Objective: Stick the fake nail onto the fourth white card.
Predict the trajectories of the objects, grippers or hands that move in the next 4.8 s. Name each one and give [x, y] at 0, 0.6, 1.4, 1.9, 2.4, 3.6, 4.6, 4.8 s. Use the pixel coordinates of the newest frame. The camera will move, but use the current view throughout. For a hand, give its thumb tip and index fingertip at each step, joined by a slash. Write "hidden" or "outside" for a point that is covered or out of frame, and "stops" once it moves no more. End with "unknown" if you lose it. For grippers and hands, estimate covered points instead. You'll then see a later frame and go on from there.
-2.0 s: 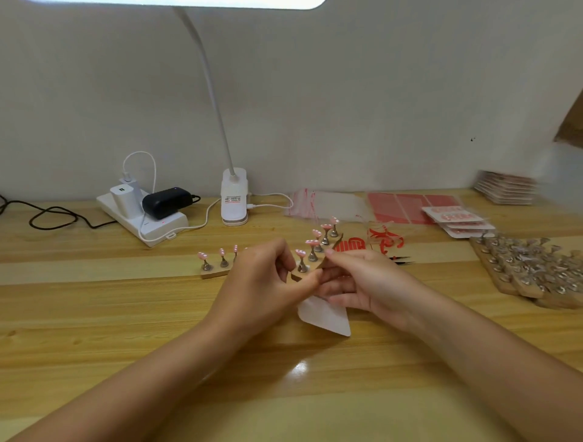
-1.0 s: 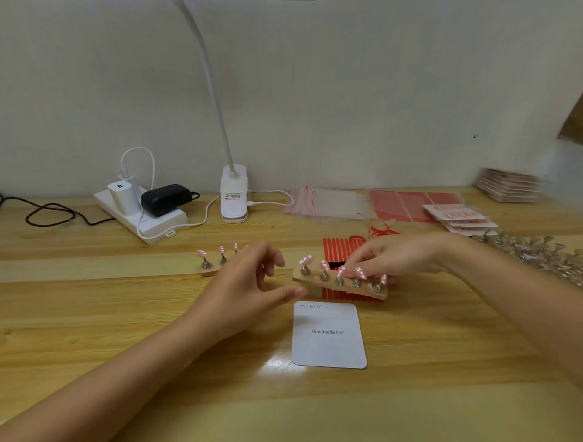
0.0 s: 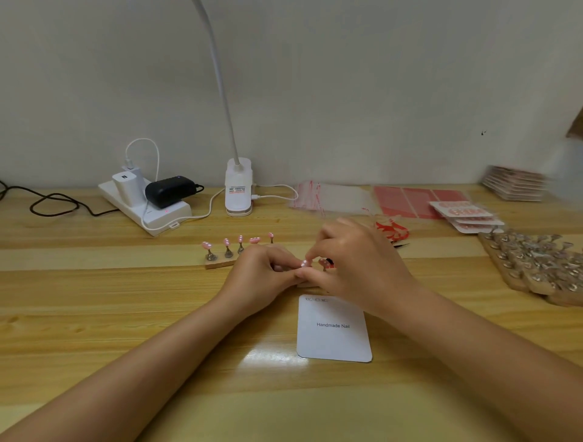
wooden five-peg nail stand: [341, 279] [338, 279] [324, 284] [324, 284] [324, 284] [334, 278] stops
pink patterned fake nail: [304, 263] [333, 224] [309, 298] [310, 309] stops
pink patterned fake nail: [322, 261] [323, 263] [322, 264] [322, 264] [322, 264] [323, 262] [327, 290] [327, 297]
left hand: [309, 271]/[311, 265] [315, 275]/[312, 268] [315, 337]/[317, 293] [318, 338]/[316, 294] [302, 276]/[299, 262] [333, 270]/[330, 270] [331, 272]/[328, 265] [310, 260]/[319, 235]
right hand: [295, 273]/[307, 264] [331, 222]/[322, 229] [313, 308]/[312, 307] [313, 304]/[327, 318] [311, 309]/[311, 314] [334, 275]/[337, 264] [326, 288]/[321, 283] [326, 298]/[321, 296]

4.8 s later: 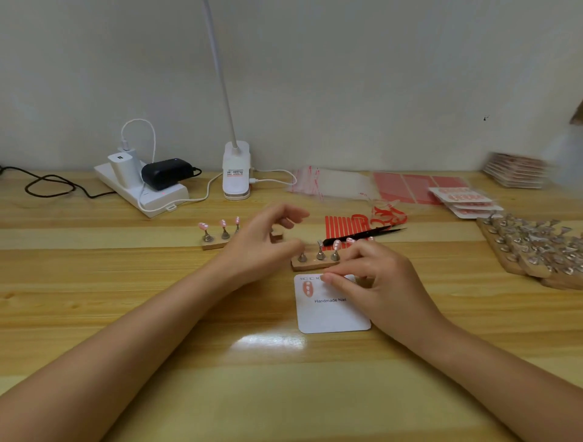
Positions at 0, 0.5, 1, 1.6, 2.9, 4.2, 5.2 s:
wooden five-peg nail stand: [332, 261] [332, 261] [332, 261] [332, 261] hidden [345, 257] [354, 259]
pink patterned fake nail: [323, 277] [317, 284] [317, 288] stops
pink patterned fake nail: [336, 244] [336, 244] [336, 244] [336, 244] [330, 243] [329, 286] [331, 289]
left hand: [307, 240]/[316, 215] [321, 307]/[322, 276] [327, 311]/[323, 276] [326, 254]/[328, 227] [343, 256]/[338, 255] [342, 256]/[338, 253] [364, 252]/[356, 250]
right hand: [322, 278]/[317, 276] [314, 291]/[313, 287] [320, 282]/[333, 299] [314, 292]/[313, 288] [334, 243]/[330, 243] [332, 287]/[339, 299] [353, 235]/[353, 238]

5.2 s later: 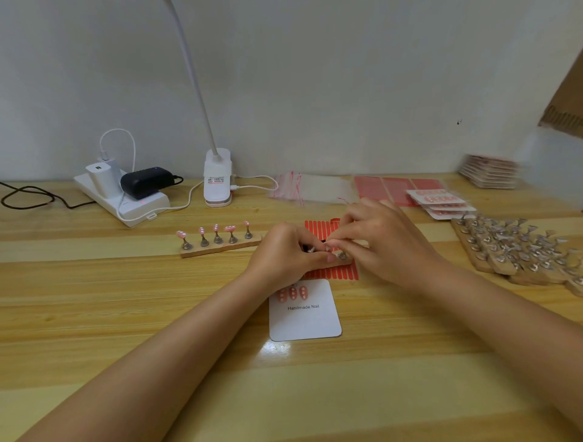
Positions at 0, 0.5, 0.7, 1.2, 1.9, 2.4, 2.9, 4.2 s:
wooden five-peg nail stand: [330, 262] [315, 264] stops
pink patterned fake nail: [326, 244] [344, 322] [344, 322] [364, 355] [343, 291] [314, 287] [315, 290] [317, 293]
left hand: [339, 256]/[332, 254] [323, 257]/[325, 225] [307, 249]/[319, 226] [309, 291]/[315, 292] [319, 307]/[314, 284] [322, 311]/[317, 283] [319, 311]/[315, 283] [318, 312]/[323, 296]
right hand: [327, 239]/[328, 242] [327, 259]/[325, 260] [334, 264]/[329, 266] [361, 379]/[374, 344] [339, 301]/[330, 282] [313, 292]/[302, 281] [311, 292]/[303, 284] [331, 272]/[327, 266]

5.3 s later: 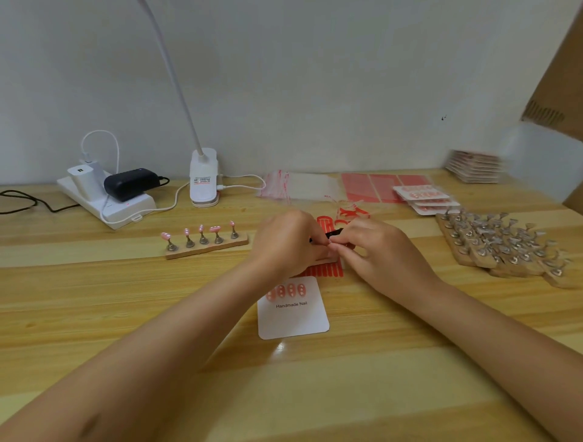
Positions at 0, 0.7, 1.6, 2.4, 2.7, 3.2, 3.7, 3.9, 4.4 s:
wooden five-peg nail stand: [322, 260] hidden [296, 264] [296, 264] [296, 264] [296, 264] [299, 257] [364, 219] [435, 237]
pink patterned fake nail: [331, 241] [333, 230] [310, 289] [309, 291] [312, 290] stops
left hand: [335, 244]/[329, 241] [338, 251]/[331, 244] [302, 302]/[308, 280] [303, 310]/[306, 277] [305, 345]/[306, 265] [298, 342]/[308, 267] [306, 345]/[305, 273] [302, 338]/[305, 275] [304, 343]/[308, 279]
right hand: [331, 248]/[328, 244] [330, 229]/[327, 232] [309, 295]/[308, 292] [302, 305]/[300, 275] [302, 300]/[299, 265] [331, 255]/[327, 228] [327, 256]/[325, 239] [386, 235]/[388, 219] [437, 242]/[459, 260]

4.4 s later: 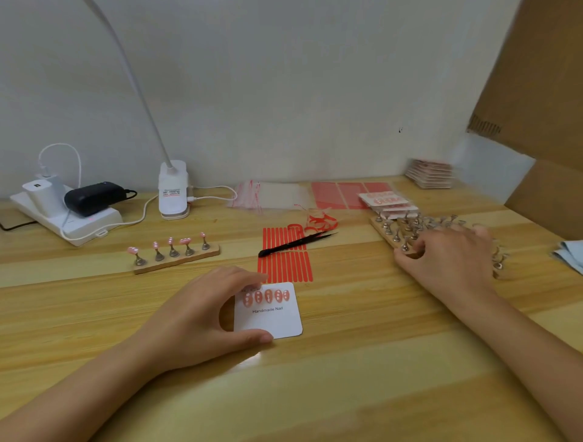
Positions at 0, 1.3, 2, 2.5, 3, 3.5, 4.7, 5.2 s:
black tweezers: [297, 243] [315, 184] [307, 238] [309, 238] [318, 225] [326, 225] [292, 253] [281, 260]
red adhesive strip: [260, 268] [260, 268] [260, 268] [256, 268] [252, 252] [249, 240] [255, 267] [259, 275]
left hand: [273, 345]/[277, 284] [247, 279]/[262, 268] [244, 272]/[259, 266] [244, 270]/[259, 267] [253, 277]/[259, 263] [250, 265]/[260, 262] [244, 271]/[246, 291] [250, 279]/[253, 298]
right hand: [396, 243]/[416, 259] [305, 201]/[313, 202] [267, 245]/[276, 244] [270, 243]/[280, 245] [286, 226]/[294, 225] [292, 219]/[302, 217] [303, 241]/[295, 232] [265, 264]/[276, 279]

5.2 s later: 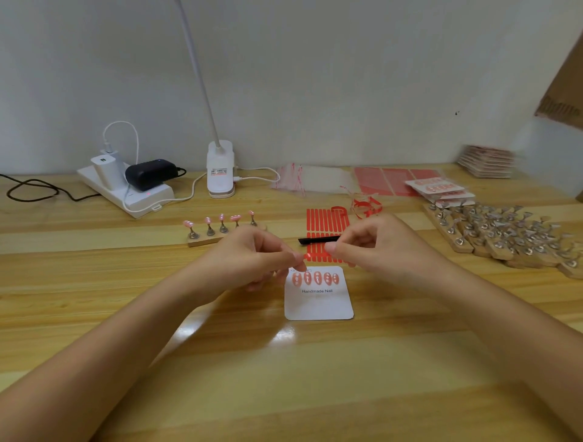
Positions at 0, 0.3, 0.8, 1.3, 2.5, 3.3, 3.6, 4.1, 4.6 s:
white Handmade Nail card: [318, 293] [318, 293] [318, 293] [318, 293] [318, 293] [318, 292] [316, 284] [316, 244] [307, 242]
pink patterned fake nail: [297, 279] [297, 279] [297, 279] [297, 279] hidden [296, 279] [296, 270] [295, 232] [294, 232]
pink patterned fake nail: [307, 278] [307, 278] [307, 278] [307, 278] [307, 278] [307, 277] [307, 268] [306, 230] [303, 230]
pink patterned fake nail: [318, 278] [318, 278] [318, 278] [318, 278] [318, 278] [317, 276] [317, 268] [317, 229] [312, 229]
pink patterned fake nail: [328, 278] [328, 278] [328, 278] [328, 278] [328, 278] [326, 276] [327, 268] [328, 230] [319, 228]
pink patterned fake nail: [335, 279] [335, 279] [335, 279] [335, 279] [335, 279] [334, 276] [335, 268] [336, 230] [325, 228]
red adhesive strip: [313, 254] [316, 264] [314, 297] [313, 303] [326, 305] [322, 302] [318, 297] [316, 259] hidden
left hand: [304, 258]/[308, 277] [304, 268]/[295, 279] [297, 294]/[294, 311] [295, 300]/[287, 313] [315, 320]/[312, 320] [302, 326]/[299, 328] [299, 323]/[288, 328] [296, 266]/[308, 260] [295, 262]/[310, 254]
right hand: [319, 244]/[331, 259] [323, 253]/[334, 268] [325, 284]/[342, 298] [327, 292]/[345, 308] [332, 294]/[360, 303] [324, 274]/[323, 257] [332, 255]/[329, 251] [339, 217]/[331, 208] [291, 260]/[293, 263]

